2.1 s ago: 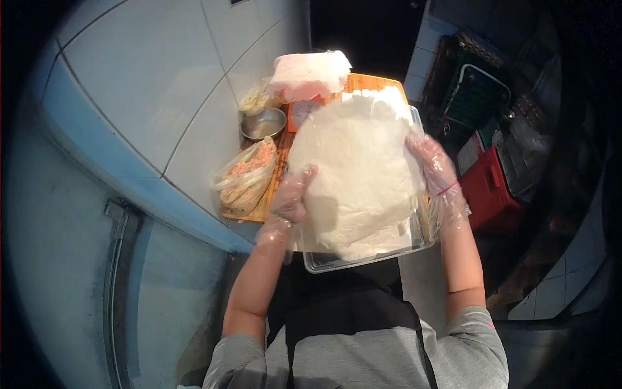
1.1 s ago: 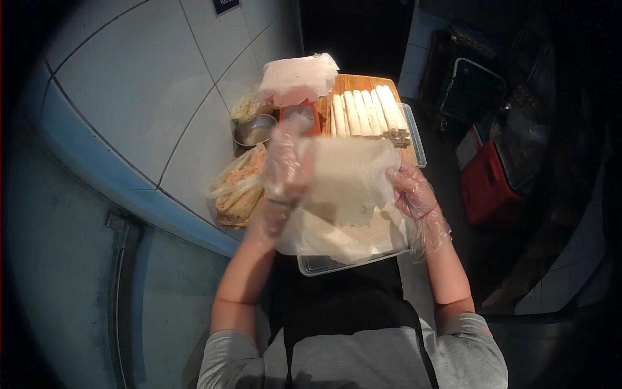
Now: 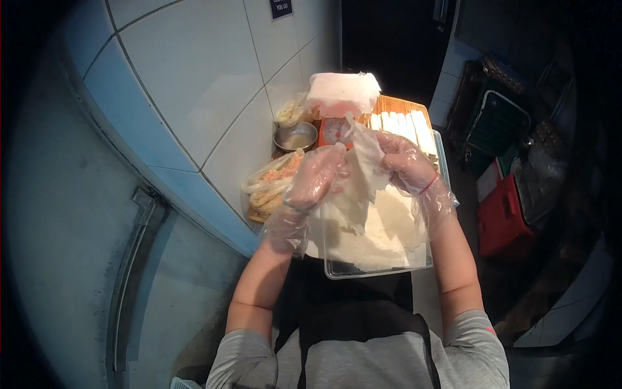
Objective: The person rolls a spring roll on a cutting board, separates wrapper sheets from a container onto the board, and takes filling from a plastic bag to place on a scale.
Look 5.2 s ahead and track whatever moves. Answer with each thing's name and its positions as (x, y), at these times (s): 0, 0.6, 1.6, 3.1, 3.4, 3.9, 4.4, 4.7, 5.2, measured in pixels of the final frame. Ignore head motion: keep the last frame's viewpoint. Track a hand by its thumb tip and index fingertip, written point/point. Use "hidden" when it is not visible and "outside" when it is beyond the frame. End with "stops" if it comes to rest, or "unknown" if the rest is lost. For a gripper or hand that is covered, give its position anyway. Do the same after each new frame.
large thin wrapper sheet: (362, 175) (314, 159) (329, 215) (383, 199) (379, 219) (377, 223) (380, 225) (383, 230) (384, 230)
left hand: (340, 147)/(347, 160) (292, 143)/(297, 136) (301, 165)/(304, 168) (348, 199)/(358, 182) (345, 227)/(355, 213) (339, 205)/(337, 196) (366, 222)/(370, 207) (377, 230)/(380, 216) (375, 218)/(372, 217)
right hand: (379, 165)/(355, 136) (371, 211)/(325, 186) (349, 242)/(336, 227) (397, 180)/(396, 155) (358, 241)/(356, 217) (365, 242)/(364, 221) (381, 218)/(388, 204) (385, 222)/(389, 215) (388, 222)/(388, 225)

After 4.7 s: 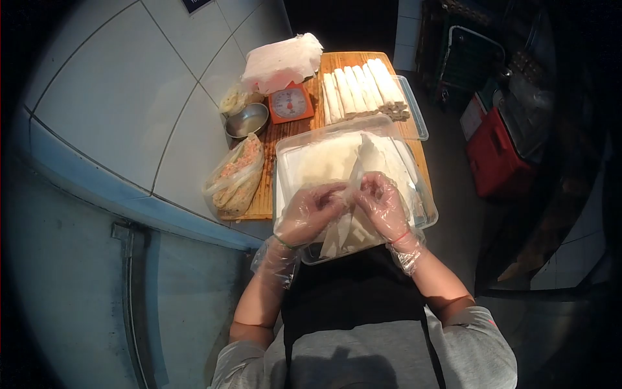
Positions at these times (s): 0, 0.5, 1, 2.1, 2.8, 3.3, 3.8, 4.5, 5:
large thin wrapper sheet: (352, 202) (352, 203) (354, 201) (354, 151) (374, 132) (378, 146) (411, 160) (458, 182) (447, 174)
round thin wrapper sheet: hidden hidden hidden (312, 147) (296, 158) (289, 184) (293, 189) (322, 190) (260, 153)
left hand: (343, 206)/(345, 187) (338, 192)/(336, 191) (330, 186)/(335, 175) (296, 143)/(305, 129) (260, 176)/(264, 144) (255, 205)/(243, 181) (263, 184)/(260, 143) (285, 197)/(288, 165) (227, 162)/(222, 127)
right hand: (351, 193)/(356, 184) (355, 192)/(356, 196) (364, 197)/(366, 194) (386, 147)/(364, 126) (419, 148)/(402, 112) (424, 165)/(416, 129) (444, 157)/(435, 117) (496, 190)/(491, 145) (481, 178)/(472, 124)

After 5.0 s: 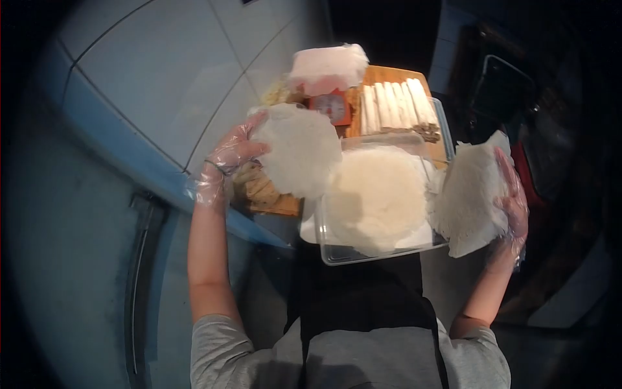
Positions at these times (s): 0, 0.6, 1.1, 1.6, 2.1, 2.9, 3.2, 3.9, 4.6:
large thin wrapper sheet: (470, 196) (487, 208) (487, 208) (469, 193) (456, 187) (375, 202) (373, 203) (377, 208) (380, 213)
round thin wrapper sheet: (298, 151) (277, 160) (274, 162) stops
clear plastic container of wrappers: (377, 197) (377, 197) (377, 197) (376, 198) (286, 203) (207, 257) (206, 255) (318, 189) (467, 72)
left hand: (268, 153)/(266, 119) (277, 185)/(271, 147) (257, 199)/(265, 182) (325, 207)/(319, 211) (202, 248)/(194, 231) (146, 327)/(143, 309) (142, 321)/(144, 307) (219, 230)/(217, 212) (411, 172)/(410, 163)
right hand: (500, 203)/(498, 153) (530, 211)/(524, 169) (527, 214)/(522, 168) (530, 208)/(526, 153) (467, 194)/(462, 138) (397, 192)/(407, 163) (353, 197)/(364, 167) (446, 177)/(385, 168) (511, 124)/(503, 123)

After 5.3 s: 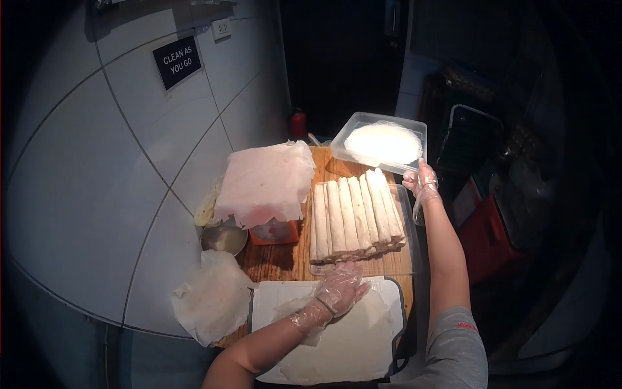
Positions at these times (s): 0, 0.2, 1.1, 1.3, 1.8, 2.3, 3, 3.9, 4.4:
round thin wrapper sheet: (212, 297) (212, 297) (212, 297) (212, 297) (212, 297) (213, 300) (323, 344) (390, 167) (386, 170)
clear plastic container of wrappers: (381, 143) (368, 151) (355, 156) stops
left hand: (367, 286)/(358, 272) (364, 284)/(354, 271) (347, 298)/(342, 283) (311, 314)/(311, 296) (246, 367)/(245, 363) outside/(221, 388) (236, 384)/(240, 377) (292, 326)/(279, 307) (293, 325)/(282, 308)
right hand: (421, 158)/(414, 162) (408, 161)/(406, 164) (398, 168)/(404, 170) (398, 163)/(406, 166) (315, 219)/(310, 216) (230, 271)/(238, 273) (344, 315)/(331, 293) (404, 118)/(395, 101) (387, 152)/(394, 144)

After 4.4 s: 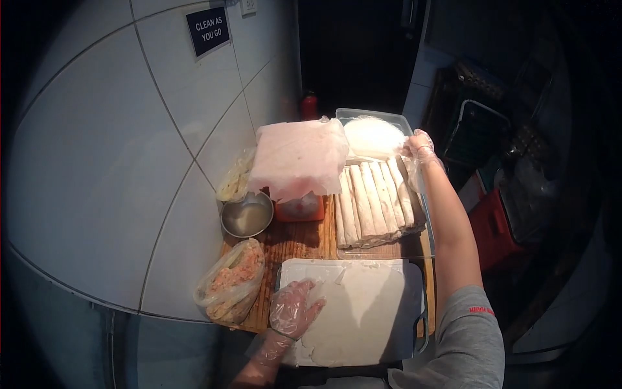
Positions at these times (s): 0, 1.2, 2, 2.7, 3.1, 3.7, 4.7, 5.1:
large thin wrapper sheet: (355, 311) (376, 273) (348, 305) (350, 309) (347, 301) (346, 298) (347, 306) (344, 311)
left hand: (322, 303)/(311, 286) (332, 286)/(336, 245) (368, 320)/(363, 290) (306, 357)/(308, 343) (313, 334)/(310, 331) (329, 339)/(327, 317) (261, 341)/(265, 340) (363, 319)/(361, 294)
right hand: (407, 139)/(413, 132) (423, 280)/(427, 262) (351, 312)/(355, 288) (334, 370)/(325, 347) (353, 322)/(353, 325) (348, 311)/(349, 317) (301, 334)/(296, 302) (344, 310)/(342, 287)

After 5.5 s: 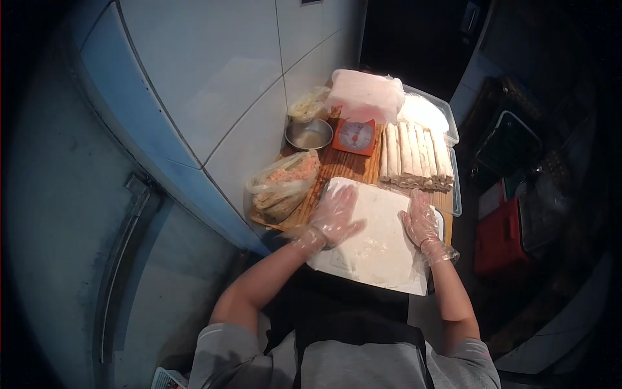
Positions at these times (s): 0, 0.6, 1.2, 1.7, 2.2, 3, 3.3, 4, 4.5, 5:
left hand: (363, 224)/(352, 189) (284, 199)/(262, 172) (275, 204)/(264, 181) (283, 194)/(271, 179) (276, 194)/(263, 186) (276, 196)/(260, 185) (274, 196)/(263, 186) stops
right hand: (402, 214)/(416, 191) (290, 182)/(291, 177) (288, 191)/(285, 178) (278, 178)/(278, 167) (289, 176)/(282, 173) (294, 171)/(290, 162) (282, 186)/(277, 175) (281, 188)/(280, 181) (276, 180)/(278, 176) (295, 157)/(289, 160)

